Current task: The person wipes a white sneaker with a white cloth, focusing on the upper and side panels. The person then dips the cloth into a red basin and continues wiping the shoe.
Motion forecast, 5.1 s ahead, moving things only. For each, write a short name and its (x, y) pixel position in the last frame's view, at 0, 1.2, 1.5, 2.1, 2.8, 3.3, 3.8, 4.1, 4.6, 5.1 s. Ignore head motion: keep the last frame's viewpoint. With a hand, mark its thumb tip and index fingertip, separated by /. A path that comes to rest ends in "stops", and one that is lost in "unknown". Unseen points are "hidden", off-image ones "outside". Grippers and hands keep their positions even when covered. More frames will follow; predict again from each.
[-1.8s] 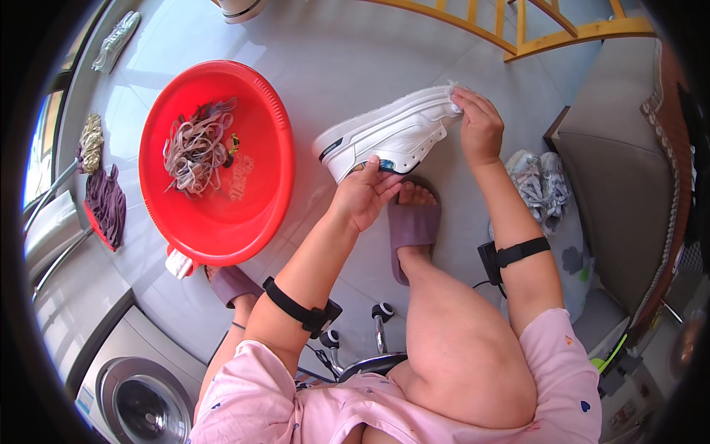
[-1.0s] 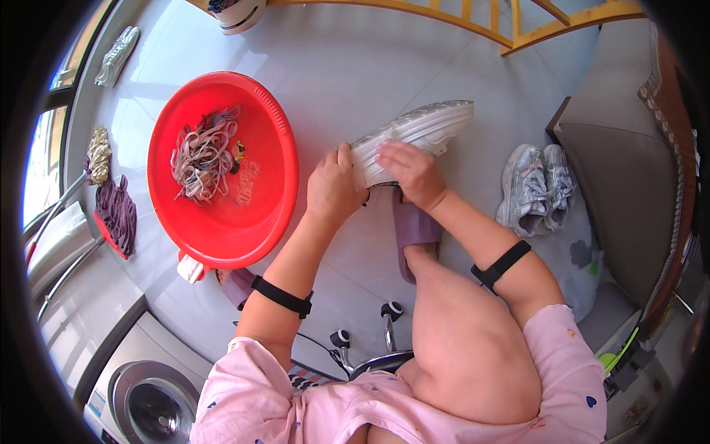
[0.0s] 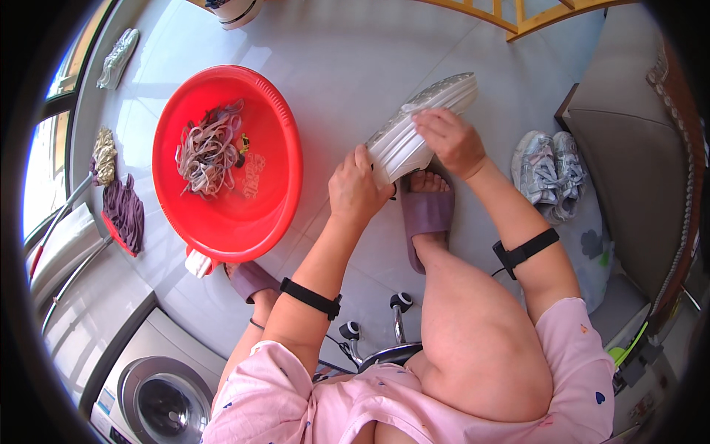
white sneaker: (410, 133) (408, 119) (401, 113) (398, 113) (402, 113) (400, 114) (394, 133) (391, 123) stops
small white cloth: (413, 111) (468, 68) (428, 81) (407, 85) (451, 64) (451, 74) (448, 82) (436, 81) (411, 89) (402, 99)
left hand: (383, 185)/(361, 147) (376, 170)/(352, 144) (370, 166)/(346, 141) (371, 166)/(346, 142) (373, 168)/(349, 143) (368, 165)/(345, 140) (364, 183)/(352, 163) (393, 153)/(379, 107) (396, 156)/(391, 115) (398, 160)/(392, 119)
right hand: (429, 133)/(418, 126) (474, 76)/(466, 63) (439, 85)/(425, 81) (426, 89)/(416, 85) (458, 73)/(445, 65) (462, 79)/(452, 70) (464, 92)/(455, 80) (445, 89)/(440, 75) (418, 98)/(410, 89) (411, 100)/(403, 96)

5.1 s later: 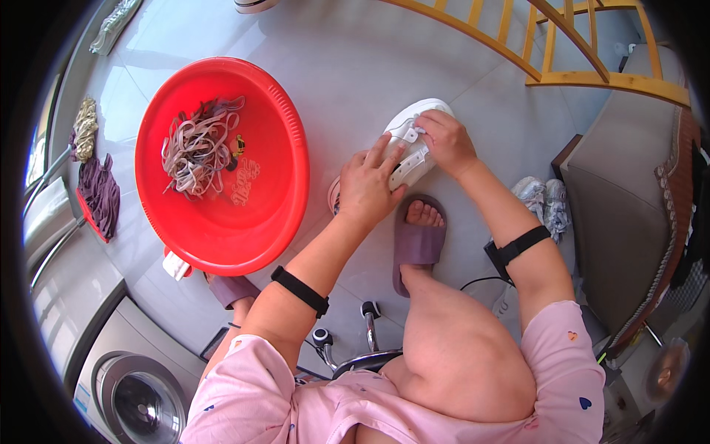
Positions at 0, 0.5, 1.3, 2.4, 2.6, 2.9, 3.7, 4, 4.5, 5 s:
small white cloth: (415, 127) (410, 121) (407, 120) (439, 121) (434, 142) (432, 149) (452, 109) (460, 123) (454, 114) (419, 103)
right hand: (424, 130)/(417, 124) (417, 127)/(412, 123) (427, 128)/(416, 121) (442, 135)/(436, 128) (444, 135)/(438, 132) (439, 156)/(436, 148) (457, 115)/(456, 110) (461, 127)/(461, 123) (457, 122)/(455, 114) (403, 128)/(397, 124)

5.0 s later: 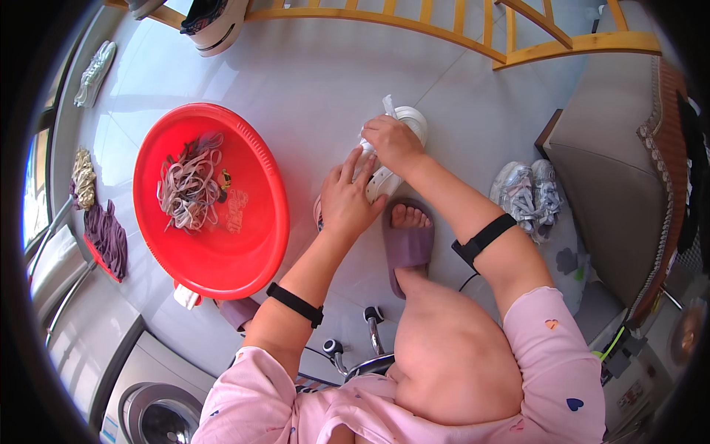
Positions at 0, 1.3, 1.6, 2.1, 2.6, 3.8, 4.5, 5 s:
small white cloth: (386, 110) (420, 112) (420, 112) (413, 106) (425, 117) (445, 127) (424, 151) (425, 144)
right hand: (374, 138)/(369, 135) (426, 124)/(421, 119) (424, 118)/(419, 112) (416, 113)/(413, 113) (434, 128)/(425, 117) (447, 132)/(444, 112) (422, 143)/(426, 136) (421, 132)/(424, 128)

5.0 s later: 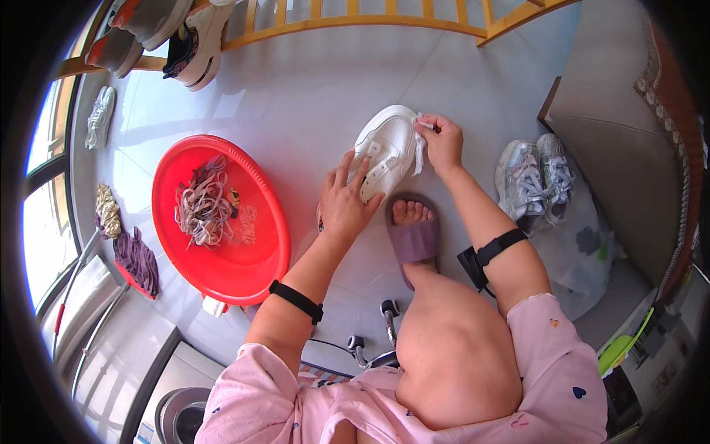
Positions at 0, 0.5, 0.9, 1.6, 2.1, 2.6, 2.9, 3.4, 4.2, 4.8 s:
white sneaker: (375, 160) (374, 161) (373, 161) (376, 161) (377, 161) (373, 159) (373, 160) (371, 162) (346, 160) (348, 158)
small white cloth: (420, 135) (406, 135) (408, 128) (425, 128) (420, 110) (420, 107) (371, 99) (417, 115) (372, 155) (372, 146)
left hand: (377, 196)/(366, 159) (378, 195)/(366, 159) (378, 195)/(367, 159) (378, 193)/(368, 157) (378, 195)/(367, 158) (376, 193)/(365, 157) (376, 192)/(363, 158) (377, 195)/(361, 162) (347, 174)/(338, 175) (349, 172)/(340, 175)
right hand: (414, 124)/(417, 120) (409, 133)/(405, 129) (410, 130)/(409, 126) (417, 127)/(424, 128) (416, 106)/(419, 111) (410, 104)/(413, 105) (368, 106)/(368, 104) (414, 124)/(412, 113) (375, 149)/(373, 144) (376, 144)/(373, 139)

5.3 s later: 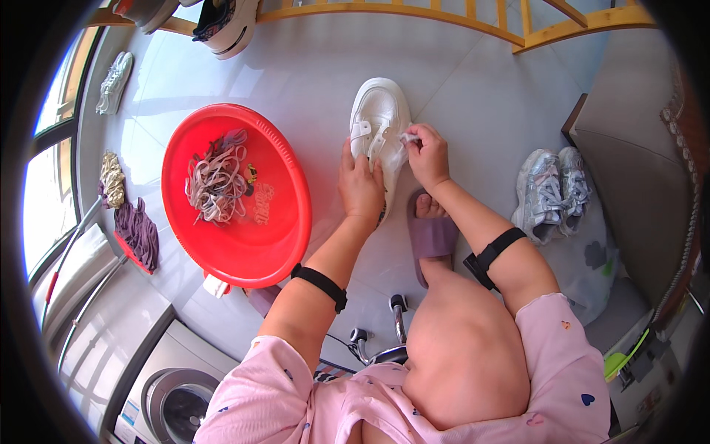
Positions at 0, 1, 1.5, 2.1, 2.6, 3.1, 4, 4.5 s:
small white cloth: (406, 139) (403, 127) (426, 148) (411, 149) (412, 126) (412, 145) (408, 137) (385, 146)
right hand: (409, 137)/(409, 131) (410, 130)/(405, 122) (432, 152)/(430, 145) (411, 149)/(411, 141) (413, 125)/(413, 122) (415, 144)/(412, 136) (413, 143)/(411, 130) (393, 151)/(385, 141)

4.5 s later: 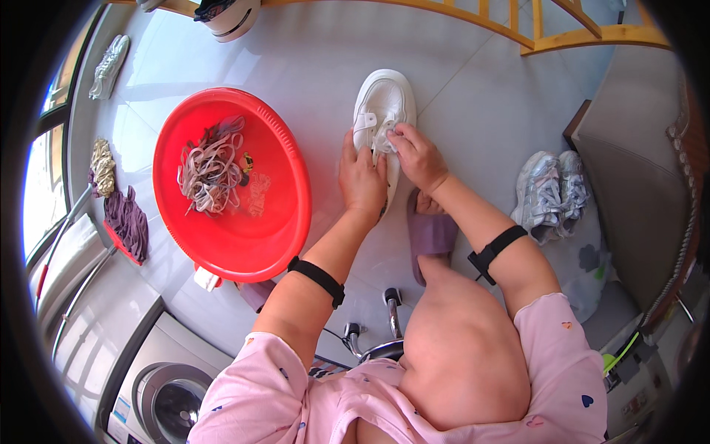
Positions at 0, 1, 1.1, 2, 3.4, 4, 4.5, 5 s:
small white cloth: (388, 139) (378, 135) (369, 163) (373, 152) (383, 159) (389, 139) (390, 140) (401, 156)
left hand: (381, 154)/(369, 149) (366, 157)/(367, 152) (365, 157)/(366, 150) (367, 157)/(369, 154) (364, 157)/(366, 156) stops
right hand: (396, 145)/(388, 134) (386, 147)/(378, 137) (380, 167)/(372, 159) (382, 160)/(374, 154) (399, 161)/(391, 156) (395, 148)/(389, 142) (398, 147)/(391, 138) (405, 161)/(399, 148)

